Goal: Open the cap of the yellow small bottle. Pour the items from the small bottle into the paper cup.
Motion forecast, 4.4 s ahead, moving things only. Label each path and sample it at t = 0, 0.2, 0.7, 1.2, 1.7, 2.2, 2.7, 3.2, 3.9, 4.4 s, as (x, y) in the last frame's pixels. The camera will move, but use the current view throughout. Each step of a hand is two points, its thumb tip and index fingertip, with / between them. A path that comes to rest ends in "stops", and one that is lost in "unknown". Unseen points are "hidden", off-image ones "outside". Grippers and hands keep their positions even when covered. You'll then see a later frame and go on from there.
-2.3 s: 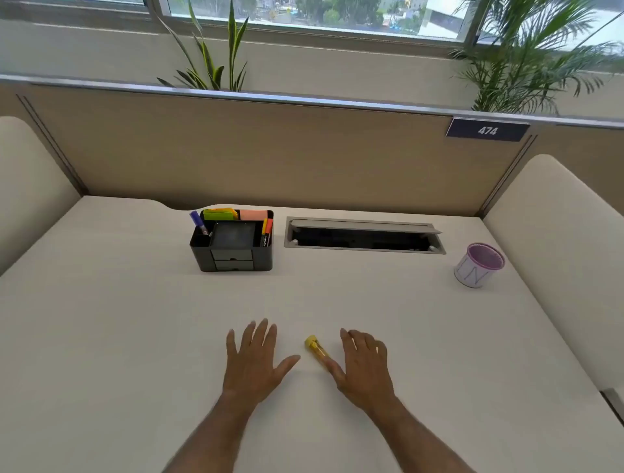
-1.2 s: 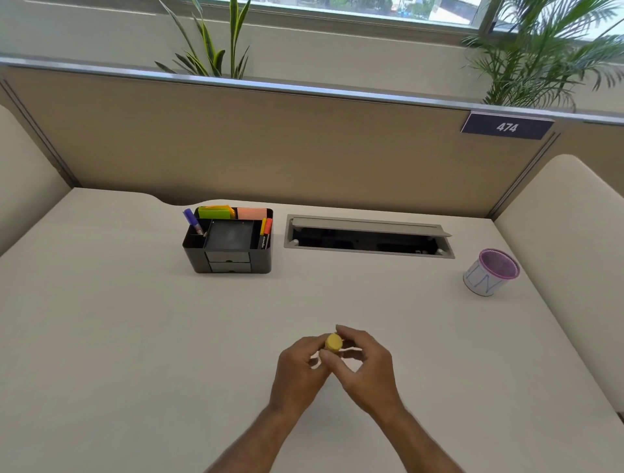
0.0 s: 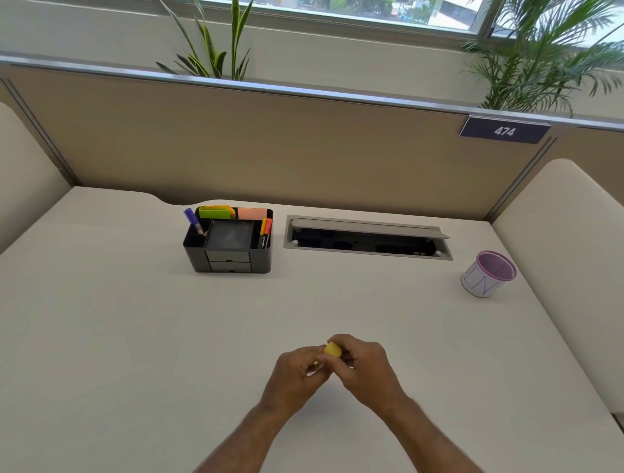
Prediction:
small translucent yellow bottle: (321, 362) (319, 357) (314, 349) (300, 347) (298, 347) (301, 345) (345, 320) (424, 287) (491, 256) (501, 256)
yellow bottle cap: (332, 349) (336, 340) (345, 345) (341, 373) (322, 368) (322, 367) (326, 370) hidden hidden hidden
left hand: (333, 363)/(339, 350) (332, 358)/(335, 342) (327, 353)/(323, 333) (313, 351)/(311, 332) (310, 353)/(307, 332) (314, 351)/(311, 330) (353, 327)/(354, 314) (433, 292)/(430, 278) (483, 262)/(492, 243) (498, 266)/(507, 240)
right hand: (322, 356)/(327, 346) (331, 342)/(334, 327) (350, 333)/(338, 345) (334, 366)/(333, 362) (317, 371)/(324, 372) (311, 368)/(322, 349) (400, 334)/(417, 320) (448, 328)/(472, 309) (445, 330)/(468, 315) (446, 330)/(469, 316)

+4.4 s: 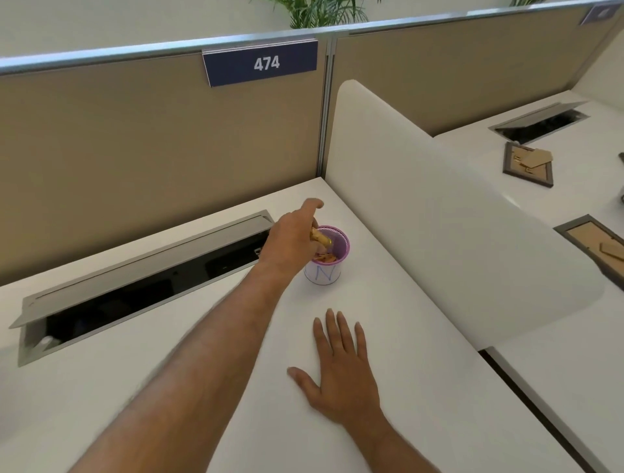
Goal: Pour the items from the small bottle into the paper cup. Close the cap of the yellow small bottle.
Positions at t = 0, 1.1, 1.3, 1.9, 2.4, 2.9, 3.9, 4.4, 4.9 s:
small translucent yellow bottle: (320, 237) (323, 235) (322, 233) (321, 238) (320, 234) (327, 230) (319, 234) (283, 265) (93, 469)
left hand: (322, 249)/(320, 212) (331, 242)/(328, 207) (328, 244)/(317, 175) (327, 247)/(321, 198) (330, 244)/(301, 182) (336, 235)/(304, 175) (330, 236)/(305, 188) (262, 259)/(265, 252) (137, 466)/(110, 433)
right hand: (295, 364)/(320, 320) (294, 363)/(320, 319) (294, 364)/(320, 319) (294, 364)/(319, 320) (335, 317)/(340, 277) (339, 265)/(339, 206) (321, 268)/(341, 214) (273, 285)/(281, 255) outside/(87, 452)

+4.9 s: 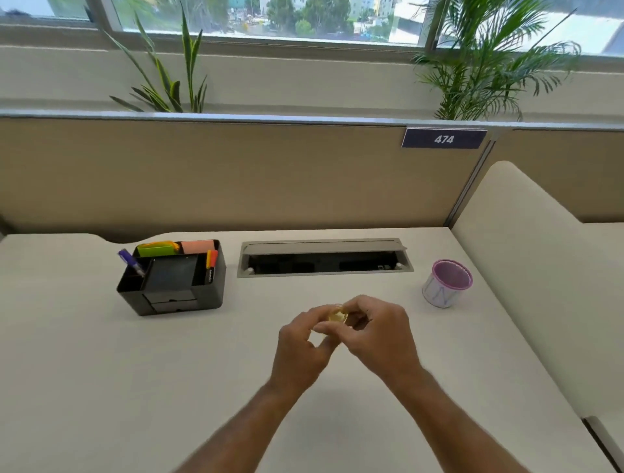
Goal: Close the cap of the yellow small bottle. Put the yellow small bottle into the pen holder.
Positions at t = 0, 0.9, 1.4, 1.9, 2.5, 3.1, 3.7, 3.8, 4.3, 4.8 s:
small translucent yellow bottle: (336, 318) (227, 402) (248, 416) (253, 428) (253, 433) (252, 427) (209, 380) (186, 360) (128, 277) (120, 272)
yellow bottle cap: hidden (270, 406) (264, 407) (270, 419) (272, 420) (265, 416) (212, 365) (185, 346) (126, 268) (118, 265)
left hand: (345, 333)/(340, 309) (247, 416)/(234, 396) (262, 428)/(255, 399) (273, 437)/(270, 406) (269, 438)/(274, 414) (265, 427)/(268, 412) (224, 384)/(210, 369) (207, 364)/(189, 352) (148, 282)/(126, 261) (136, 271)/(118, 259)
right hand: (319, 323)/(335, 309) (267, 418)/(269, 401) (263, 419)/(252, 391) (273, 423)/(258, 410) (270, 431)/(263, 407) (261, 428)/(260, 409) (261, 406)/(277, 367) (263, 404)/(285, 361) (260, 406)/(289, 374) (264, 410)/(289, 373)

